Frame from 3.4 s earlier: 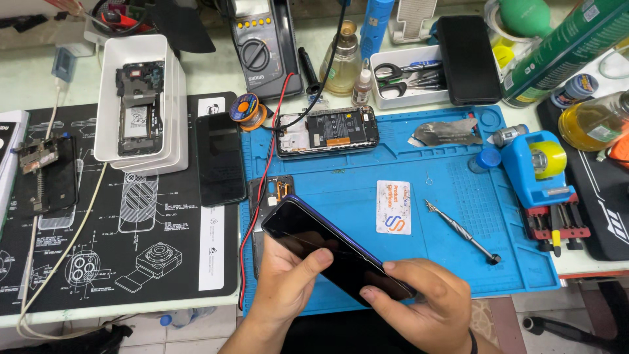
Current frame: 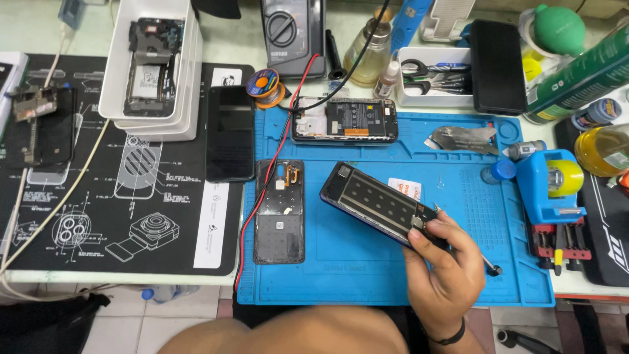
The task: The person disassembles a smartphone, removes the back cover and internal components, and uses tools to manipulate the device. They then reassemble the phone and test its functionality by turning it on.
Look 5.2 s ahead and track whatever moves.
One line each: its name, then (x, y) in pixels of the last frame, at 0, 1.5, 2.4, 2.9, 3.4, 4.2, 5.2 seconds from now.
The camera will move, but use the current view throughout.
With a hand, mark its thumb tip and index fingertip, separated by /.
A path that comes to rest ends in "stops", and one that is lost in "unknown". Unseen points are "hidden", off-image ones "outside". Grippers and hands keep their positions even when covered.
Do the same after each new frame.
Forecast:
blue-edged smartphone without back cover: (381, 207) (322, 219) (321, 222) (320, 224) (321, 225) (335, 273) (328, 215)
white plastic card with logo: (405, 192) (405, 192) (405, 204) (444, 133) (453, 136) stops
silver precision screwdriver: (485, 260) (463, 211) (484, 213) (498, 214) stops
left hand: outside (328, 228)/(332, 208) (325, 232)/(330, 213) (325, 231)/(330, 213) (325, 230)/(332, 213) (352, 289)/(354, 264) (332, 238)/(318, 182)
right hand: (399, 240)/(413, 234) (451, 227)/(467, 218) (402, 217)/(410, 179) (466, 132)/(470, 125) (438, 185)/(445, 186) (435, 185)/(436, 180) (373, 264)/(387, 248)

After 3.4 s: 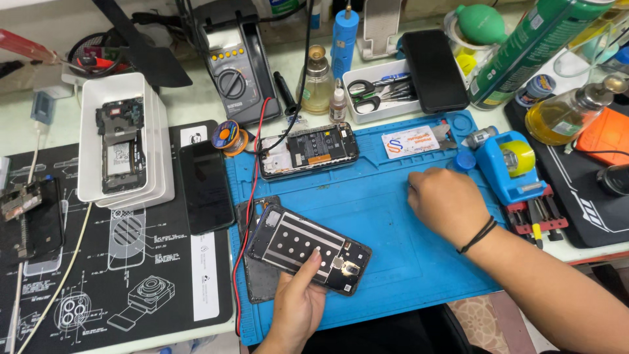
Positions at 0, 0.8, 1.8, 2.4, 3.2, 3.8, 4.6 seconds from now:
blue-edged smartphone without back cover: (309, 250) (323, 294) (307, 240) (295, 232) (305, 231) (311, 229) (305, 226)
metal SIM ejector pin: hidden hidden hidden (398, 246) (401, 235) (363, 247) hidden
left hand: (313, 254)/(318, 236) (343, 306)/(338, 282) (313, 262)/(295, 211) (308, 249)/(286, 208) (316, 249)/(297, 207) (323, 245)/(304, 204) (318, 236)/(297, 209)
right hand: (412, 190)/(419, 189) (410, 190)/(410, 186) (358, 278)/(365, 260) (394, 257)/(391, 238) (415, 246)/(408, 236) (371, 251)/(373, 243) (414, 226)/(411, 217)

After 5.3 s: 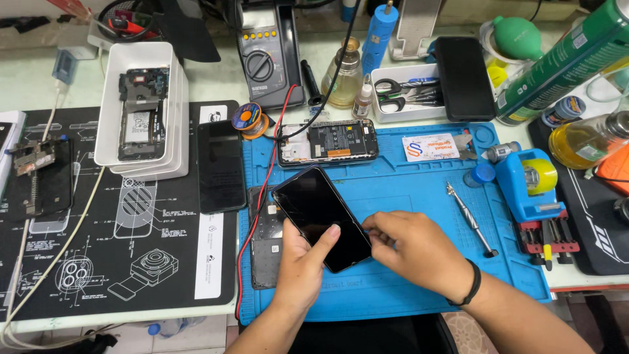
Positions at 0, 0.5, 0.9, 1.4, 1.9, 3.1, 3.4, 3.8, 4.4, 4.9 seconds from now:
blue-edged smartphone without back cover: (322, 219) (325, 217) (326, 216) (327, 220) (334, 259) stops
black SIM tray: hidden hidden (379, 231) (381, 223) (380, 222) (374, 207) (372, 183) stops
small white SIM card: hidden hidden (374, 233) (373, 229) (373, 229) (373, 229) (373, 229) (373, 229) (372, 231) (368, 207)
left hand: (334, 230)/(318, 203) (338, 226)/(323, 206) (337, 223)/(322, 200) (338, 233)/(322, 204) (342, 273)/(332, 241) (337, 279)/(328, 240) stops
right hand: (372, 242)/(366, 229) (376, 239)/(365, 228) (398, 231)/(369, 223) (386, 223)/(381, 217) (373, 227)/(386, 212) (382, 206)/(382, 205) (379, 185)/(380, 182) (376, 182)/(376, 175) (374, 233)/(374, 225) (370, 185)/(373, 180)

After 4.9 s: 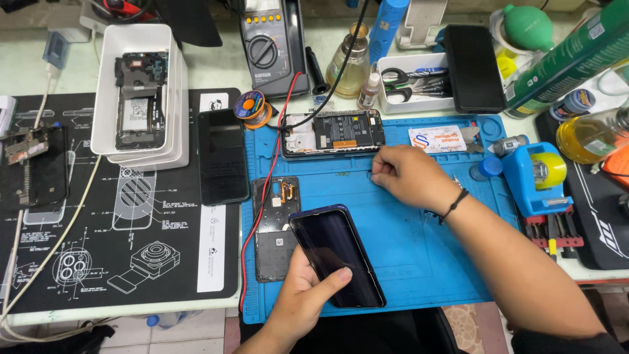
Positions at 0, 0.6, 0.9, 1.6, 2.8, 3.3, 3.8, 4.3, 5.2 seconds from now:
blue-edged smartphone without back cover: (337, 257) (338, 257) (339, 257) (336, 238) (338, 238) (325, 220) (342, 170) (345, 178) (351, 176)
small white SIM card: (374, 200) (369, 174) (370, 179) stops
left hand: (345, 274)/(335, 238) (344, 273)/(334, 234) (344, 274)/(333, 234) (347, 254)/(332, 220) (362, 258)/(318, 196) (354, 238)/(308, 180) (364, 197)/(335, 119) (364, 203)/(340, 128) (374, 203)/(349, 134)
right hand: (376, 179)/(379, 174) (369, 177)/(378, 170) (377, 187)/(375, 177) (400, 191)/(393, 176) (380, 274)/(372, 261) (378, 255)/(368, 239) (381, 226)/(373, 205) (379, 227)/(374, 215) (372, 230)/(383, 207)

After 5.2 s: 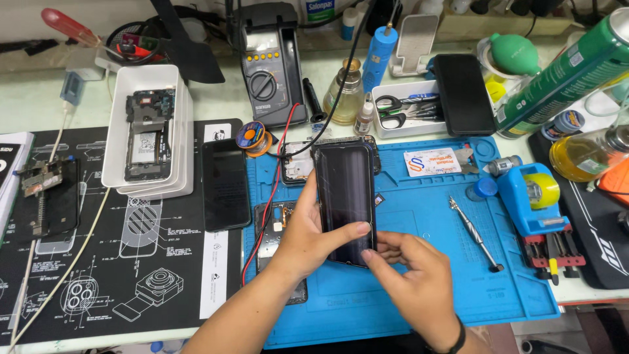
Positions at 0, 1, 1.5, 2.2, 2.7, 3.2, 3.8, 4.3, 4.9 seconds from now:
blue-edged smartphone without back cover: (345, 203) (395, 287) (375, 276) stops
small piece of clear tape: hidden hidden hidden hidden hidden hidden (542, 220) (563, 219) hidden
left hand: (366, 230)/(342, 162) (450, 245)/(436, 211) (536, 243)/(540, 154) (532, 238)/(535, 151) (531, 237)/(535, 151) (528, 239)/(537, 154) (527, 241)/(540, 154) (528, 241)/(541, 155) (486, 215)/(489, 132)
right hand: (367, 256)/(377, 233) (419, 269)/(421, 258) (546, 220)/(552, 213) (564, 219)/(552, 219) (555, 226)/(552, 221) (560, 221)/(582, 205) (563, 214)/(589, 192) (554, 227)/(571, 214) (452, 282)/(513, 230)

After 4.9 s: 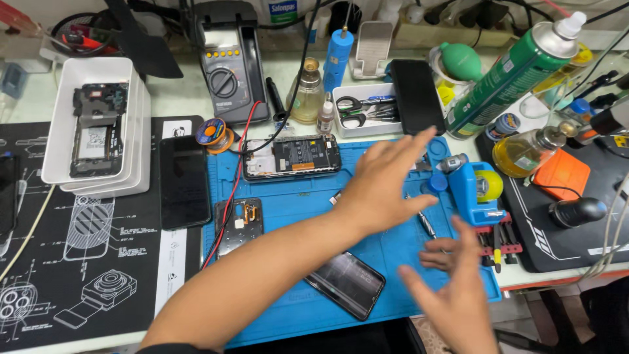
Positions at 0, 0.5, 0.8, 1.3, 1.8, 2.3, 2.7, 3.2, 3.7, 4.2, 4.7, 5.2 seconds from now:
blue-edged smartphone without back cover: (341, 280) (332, 273) (337, 268) (306, 263) (307, 271) (307, 273) (307, 273) (306, 274) (304, 268) (295, 259) (303, 274) (340, 255)
small piece of clear tape: hidden hidden hidden (401, 220) (358, 217) (350, 225) (350, 230) (390, 247) (364, 229) (376, 223) (387, 218) (408, 200)
left hand: (432, 207)/(432, 129) (302, 298)/(285, 247) (318, 294)/(280, 247) (313, 268)/(297, 228) (315, 281)/(303, 233) (314, 283)/(304, 232) (317, 285)/(304, 234) (320, 290)/(304, 232) (319, 279)/(299, 229) (305, 278)/(279, 221) (322, 289)/(305, 263) (297, 258)/(298, 230)
right hand: (405, 272)/(457, 221) (351, 280)/(373, 199) (366, 272)/(406, 199) (357, 293)/(404, 228) (350, 295)/(355, 229) (345, 297)/(347, 236) (341, 298)/(348, 239) (357, 296)/(392, 251) (334, 295)/(369, 237) (331, 293)/(366, 241) (383, 259)/(382, 220) (368, 277)/(401, 209)

